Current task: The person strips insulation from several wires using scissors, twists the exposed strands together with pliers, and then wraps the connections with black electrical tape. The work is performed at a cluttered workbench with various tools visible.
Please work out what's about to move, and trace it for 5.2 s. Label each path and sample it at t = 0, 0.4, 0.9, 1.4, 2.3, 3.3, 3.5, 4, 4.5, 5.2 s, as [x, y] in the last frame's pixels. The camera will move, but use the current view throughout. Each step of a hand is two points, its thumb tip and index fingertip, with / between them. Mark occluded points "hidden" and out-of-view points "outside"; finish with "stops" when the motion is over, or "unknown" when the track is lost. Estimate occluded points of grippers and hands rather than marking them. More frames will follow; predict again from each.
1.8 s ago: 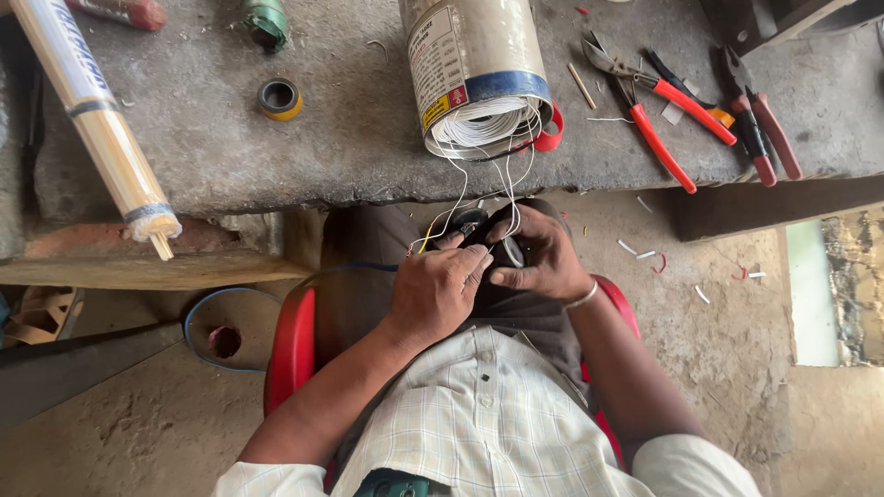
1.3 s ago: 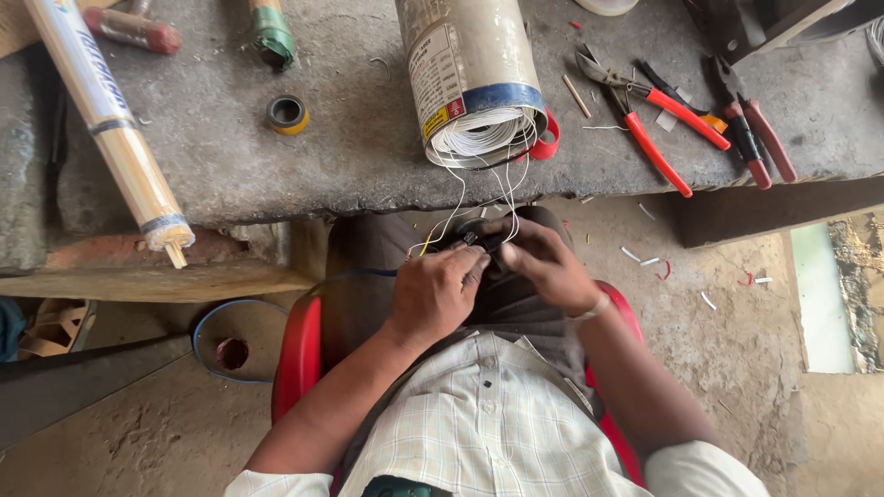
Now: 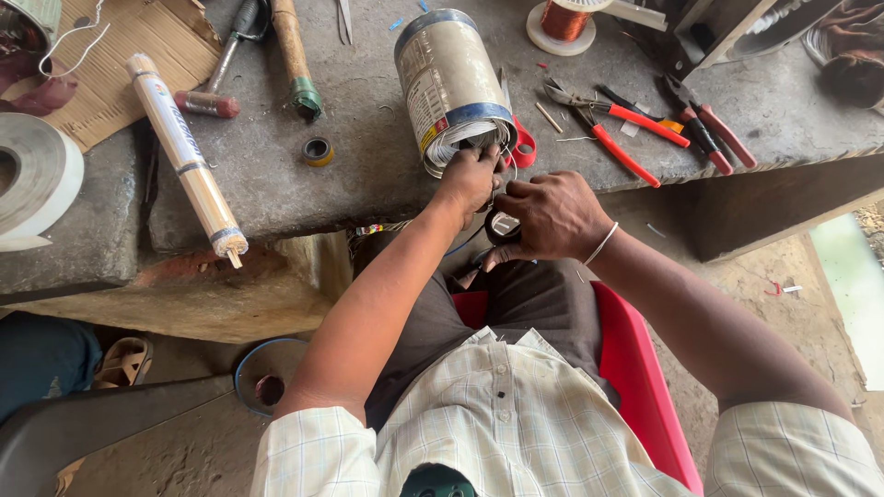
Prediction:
black electrical tape roll: [504, 225] [461, 360] [501, 271] [491, 290] [493, 226] [553, 226] [560, 215] [560, 206] [567, 198] [500, 242]
white motor lead wires: [508, 168] [505, 178] [461, 190] [461, 190] [467, 185] [498, 171] [497, 173] [480, 179] [482, 181] [481, 188]
left hand: [518, 114]/[524, 149] [527, 116]/[524, 154] [466, 254]/[467, 242] [480, 277]/[476, 259] [457, 215]/[445, 187] [507, 256]/[473, 198] [492, 253]/[462, 190] [474, 238]/[456, 215] [469, 244]/[499, 224] [470, 245]/[480, 216]
right hand: [484, 270]/[499, 209] [461, 417]/[434, 357] [505, 299]/[497, 251] [495, 318]/[476, 269] [511, 226]/[472, 193] [589, 220]/[536, 208] [591, 199]/[538, 199] [595, 190]/[540, 194] [604, 180]/[553, 189] [499, 268]/[499, 225]

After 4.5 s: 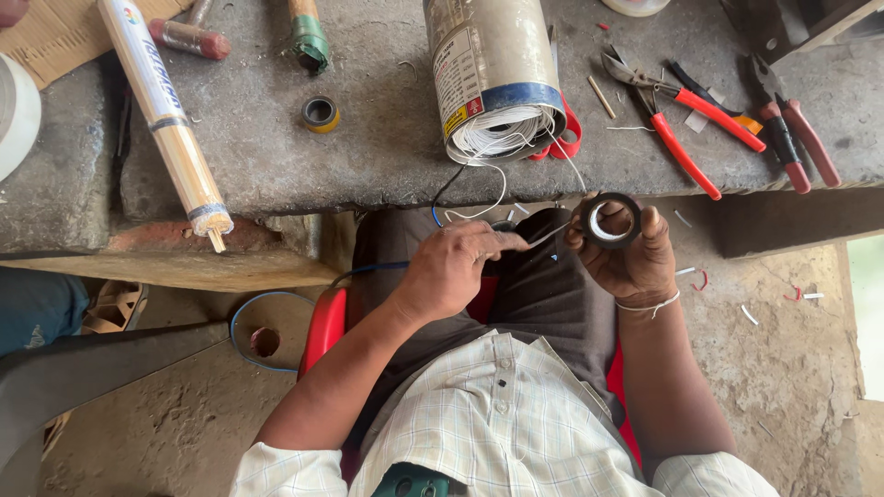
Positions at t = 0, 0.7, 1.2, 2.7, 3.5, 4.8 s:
black electrical tape roll: [610, 220] [521, 250] [506, 255] [502, 283] [499, 243] [506, 266]
blue cable with coloured cores: [384, 266] [384, 268] [357, 273] [372, 269] stops
white motor lead wires: [511, 182] [508, 189] [501, 190] [500, 199] [501, 194] [500, 190]
left hand: [485, 254]/[524, 238] [487, 261]/[503, 231] [491, 258]/[496, 227] [505, 271]/[498, 263] [494, 269]/[491, 260] [490, 268]/[494, 255]
right hand: [661, 206]/[596, 204] [516, 282]/[521, 228] [503, 283]/[507, 222] [500, 311]/[496, 255] [508, 251]/[529, 238] [508, 283]/[501, 246]

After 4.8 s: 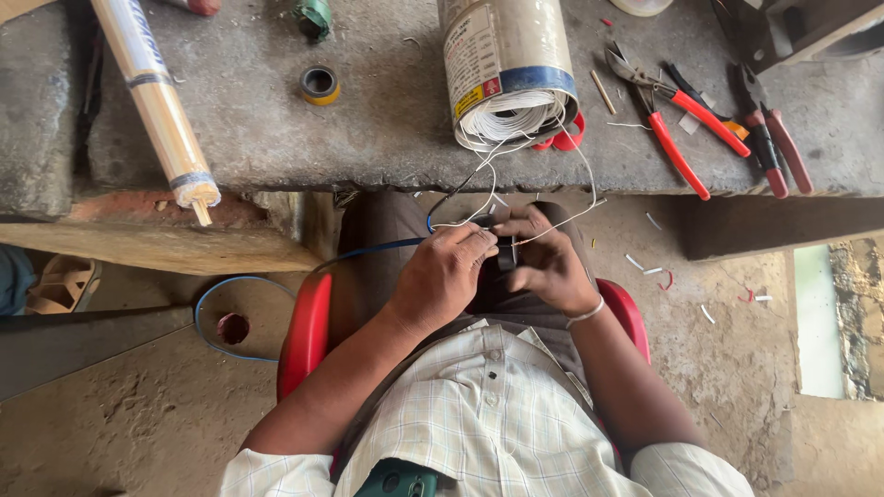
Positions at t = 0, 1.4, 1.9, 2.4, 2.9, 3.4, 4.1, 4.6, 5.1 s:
black electrical tape roll: [506, 254] [512, 260] [512, 236] [508, 238] [515, 254] [508, 256] [505, 247] [526, 259] [505, 231]
blue cable with coloured cores: [392, 244] [400, 238] [406, 235] [410, 235] [404, 228] [399, 230] [403, 228] stops
left hand: [490, 254]/[494, 242] [492, 256]/[494, 242] [501, 264]/[505, 250] [506, 267]/[506, 259] [494, 253]/[497, 235] [492, 253]/[493, 246] [486, 255]/[491, 244] [498, 262]/[505, 250] [501, 263]/[503, 249]
right hand: [507, 270]/[501, 233] [513, 284]/[512, 247] [519, 258]/[520, 215] [518, 234]/[523, 210] [520, 284]/[519, 237] [509, 279]/[508, 241] [532, 274]/[522, 224] [509, 290]/[513, 246] [514, 248]/[519, 218]

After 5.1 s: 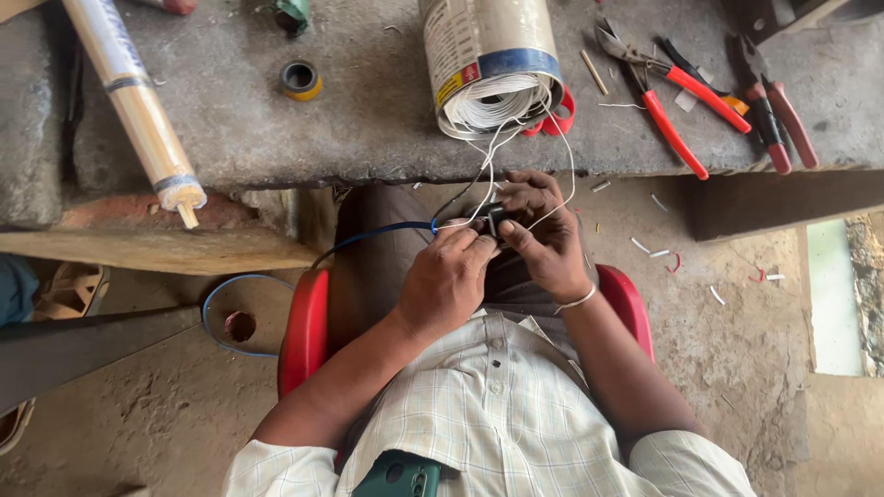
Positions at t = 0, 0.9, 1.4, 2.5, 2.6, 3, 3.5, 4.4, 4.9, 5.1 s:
black electrical tape roll: [495, 221] [510, 250] [514, 245] [501, 221] [505, 230] [523, 249] [515, 253] [518, 253] [498, 224] [517, 250]
right hand: [504, 237]/[508, 207] [509, 278]/[499, 233] [503, 271]/[507, 225] [511, 234]/[519, 196] [511, 262]/[509, 217] [511, 273]/[515, 227] [512, 285]/[512, 236] [513, 280]/[514, 238] [518, 237]/[514, 206] [513, 279]/[509, 233]

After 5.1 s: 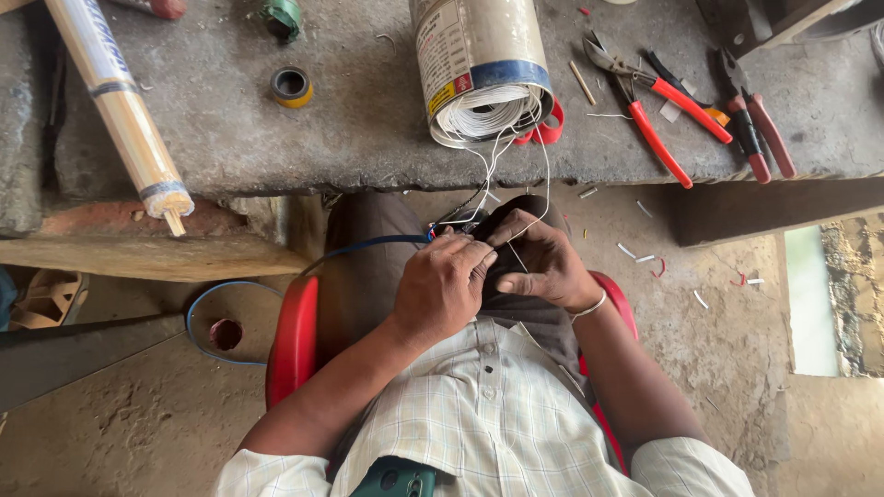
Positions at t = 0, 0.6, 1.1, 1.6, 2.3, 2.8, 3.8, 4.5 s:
black electrical tape roll: [508, 258] [488, 232] [511, 253] [505, 251] [525, 246] [587, 184] [758, 89] [578, 268]
blue cable with coloured cores: [391, 239] [395, 236] [394, 235] [395, 234] [385, 259] [385, 262] [405, 258] [383, 240]
white motor lead wires: [495, 174] [498, 174] [498, 173] [496, 174] [503, 185] [527, 170] [519, 185] [476, 180]
left hand: [489, 259]/[486, 253] [493, 260]/[488, 247] [487, 258]/[487, 245] [490, 255]/[488, 241] [503, 252]/[504, 235] [544, 227]/[534, 219] [513, 250]/[521, 239] [393, 258]/[376, 249]
right hand: [505, 287]/[501, 242] [500, 248]/[495, 215] [501, 284]/[502, 236] [517, 251]/[497, 226] [534, 263]/[527, 223] [575, 226]/[580, 205] [730, 59]/[769, 53] [560, 268]/[557, 238]

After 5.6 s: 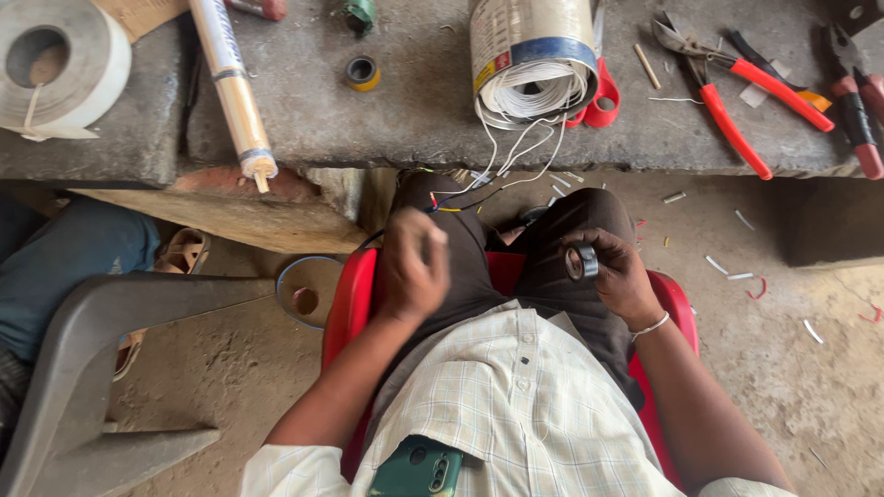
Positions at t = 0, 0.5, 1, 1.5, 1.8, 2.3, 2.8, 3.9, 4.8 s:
black electrical tape roll: [580, 261] [524, 258] [540, 270] [596, 194] [630, 178] [631, 179] [638, 157] [539, 213] [543, 234]
blue cable with coloured cores: [427, 211] [443, 228] [391, 241] [403, 237] [400, 222] [401, 223] [513, 195] [400, 234] [406, 234]
white motor lead wires: [508, 155] [520, 168] [542, 152] [556, 147] [557, 136] [563, 129] [560, 122] [525, 138] [535, 135]
left hand: [457, 227]/[436, 201] [448, 229]/[447, 207] [483, 220]/[483, 217] [512, 203]/[514, 202] [496, 183]/[494, 177] [517, 208]/[507, 172] [516, 202]/[519, 186] [518, 224]/[521, 182] [506, 221]/[520, 204]
right hand: [557, 246]/[551, 231] [514, 253]/[500, 228] [532, 258]/[523, 231] [593, 175]/[567, 171] [624, 165]/[597, 166] [628, 174]/[596, 166] [634, 154]/[608, 141] [533, 186]/[528, 170] [541, 214]/[535, 198]

